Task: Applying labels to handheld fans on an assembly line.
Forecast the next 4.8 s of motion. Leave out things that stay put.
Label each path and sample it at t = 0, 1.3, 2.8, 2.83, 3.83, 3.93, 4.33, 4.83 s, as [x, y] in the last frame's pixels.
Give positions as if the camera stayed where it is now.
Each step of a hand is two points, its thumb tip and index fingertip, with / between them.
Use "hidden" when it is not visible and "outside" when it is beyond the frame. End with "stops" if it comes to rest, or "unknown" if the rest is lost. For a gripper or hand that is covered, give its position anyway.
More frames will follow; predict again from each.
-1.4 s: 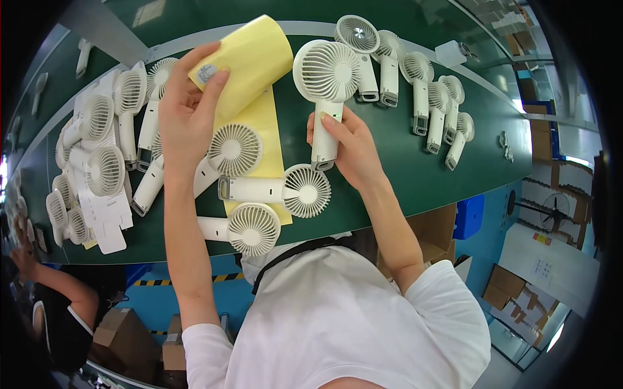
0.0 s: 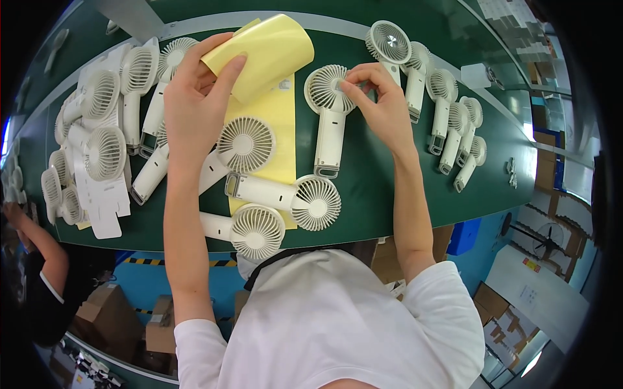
yellow label backing sheet: [263, 55] [267, 60] [208, 37] [206, 40] [264, 56] [265, 57] [285, 70] [286, 87]
white handheld fan: hidden hidden outside outside [371, 99] [363, 100] [346, 115] [332, 115]
small gray label: hidden hidden hidden hidden hidden hidden [317, 41] [328, 74]
small gray label: hidden hidden hidden hidden hidden hidden [290, 46] [302, 75]
small gray label: hidden hidden hidden hidden hidden hidden [264, 53] [275, 76]
left hand: [245, 58]/[234, 40] [244, 60]/[233, 41] [173, 65]/[157, 50] [174, 65]/[158, 50] [224, 50]/[218, 24] [232, 55]/[228, 26] [276, 90]/[273, 57] [278, 88]/[278, 61]
right hand: [344, 87]/[347, 83] [341, 89]/[347, 81] outside outside [358, 116]/[352, 104] [349, 116]/[345, 107] [329, 130]/[343, 128] [343, 113]/[360, 103]

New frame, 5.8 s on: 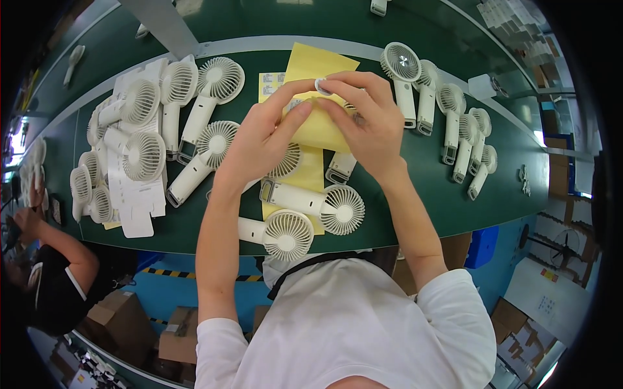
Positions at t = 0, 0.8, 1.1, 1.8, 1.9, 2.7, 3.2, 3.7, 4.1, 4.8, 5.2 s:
yellow label backing sheet: [316, 107] [311, 94] [309, 94] [289, 78] [288, 79] [254, 71] [270, 78] [277, 78] [278, 80] [303, 91] [297, 101]
white handheld fan: [346, 156] [346, 156] [346, 156] [352, 91] [350, 44] [399, 14] stops
white handheld fan: hidden hidden hidden hidden hidden outside [328, 13] [397, 103] [393, 111] [351, 134] [351, 134]
small gray label: [322, 87] [367, 107] [367, 109] hidden hidden hidden hidden hidden hidden hidden hidden
small gray label: hidden [328, 90] [324, 90] [301, 54] [301, 51] [251, 47] [275, 46] [279, 48] [286, 52] [330, 71] [328, 83]
small gray label: hidden [310, 90] [307, 90] [282, 62] [281, 60] [238, 65] [256, 58] [261, 56] [268, 59] [310, 74] hidden
left hand: [308, 107]/[316, 87] [281, 88]/[293, 73] [277, 88]/[288, 72] [254, 73]/[260, 61] [252, 71]/[258, 61] [223, 87]/[220, 77] [242, 74]/[232, 61] [247, 69]/[249, 60] [255, 72]/[257, 63] [296, 96]/[295, 68] [306, 110]/[311, 80]
right hand: [329, 97]/[329, 84] [372, 108]/[377, 106] [371, 110]/[376, 108] [342, 94]/[369, 56] [342, 42]/[364, 15] [205, 3]/outside [324, 34]/[314, 26] [390, 127]/[378, 112] [387, 137]/[373, 123] [358, 125]/[370, 114] [326, 107]/[325, 96]

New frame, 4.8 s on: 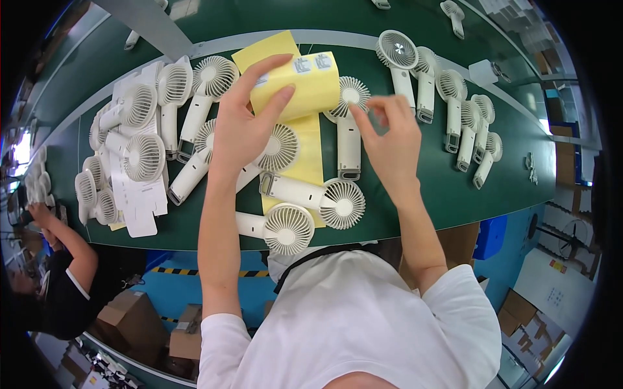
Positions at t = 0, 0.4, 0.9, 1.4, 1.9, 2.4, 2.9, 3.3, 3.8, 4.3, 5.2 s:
yellow label backing sheet: [297, 83] [291, 92] [296, 92] [271, 64] [268, 70] [266, 69] [180, 74] [93, 121] [178, 68] [234, 76] [253, 75]
white handheld fan: [349, 122] [349, 122] [349, 122] [349, 122] [349, 122] [335, 92] outside stops
white handheld fan: [204, 99] [204, 99] [204, 99] [204, 99] [204, 99] [204, 99] [207, 97] [209, 96] [353, 98] [414, 77] [370, 98]
small gray label: [323, 61] [322, 73] [320, 86] [350, 95] [352, 97] hidden hidden hidden hidden hidden hidden
small gray label: [303, 65] hidden hidden hidden hidden [286, 49] [158, 44] [45, 120] [156, 23] [221, 32] [251, 37]
left hand: [290, 88]/[288, 60] [300, 101]/[305, 71] [308, 111]/[314, 88] [283, 87]/[285, 63] [281, 85]/[283, 62] [266, 78]/[258, 59] [169, 102]/[155, 104] [68, 175]/[64, 176] [143, 83]/[136, 80] [201, 73]/[196, 69] [229, 70]/[224, 64]
right hand: [357, 115]/[368, 103] [321, 98]/[320, 87] [329, 90]/[331, 76] [354, 95]/[356, 90] [355, 96]/[357, 90] [334, 98]/[348, 54] [229, 26]/[249, 27] [229, 97]/[214, 54] [371, 86]/[334, 55] [378, 86]/[383, 83] [359, 109]/[354, 110]

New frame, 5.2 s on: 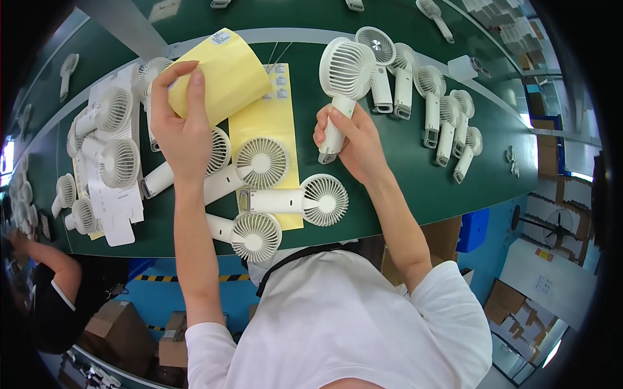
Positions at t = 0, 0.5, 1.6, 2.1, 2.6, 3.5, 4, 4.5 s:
yellow label backing sheet: [222, 76] [226, 78] [260, 104] [260, 104] [257, 102] [242, 90] stops
white handheld fan: [344, 95] [334, 100] [317, 91] stops
small gray label: [221, 37] [228, 39] [294, 85] [285, 84] [276, 84] [322, 85] stops
left hand: [197, 72]/[193, 66] [204, 73]/[199, 65] [259, 104]/[259, 85] [259, 104]/[261, 86] [265, 106]/[274, 90] [227, 82]/[229, 64] stops
right hand: [333, 107]/[327, 109] [319, 117]/[318, 111] [299, 94]/[297, 78] [299, 92]/[293, 86] [291, 89]/[293, 79] [323, 84]/[329, 83] stops

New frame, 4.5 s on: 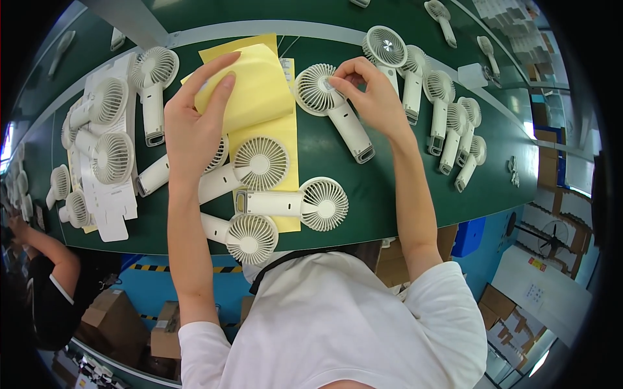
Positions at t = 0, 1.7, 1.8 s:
yellow label backing sheet: [245, 86] [258, 80] [257, 79]
white handheld fan: [335, 109] [421, 8] [421, 9]
right hand: [332, 82]/[337, 79] [400, 1]/[408, 7] [404, 2]/[410, 8]

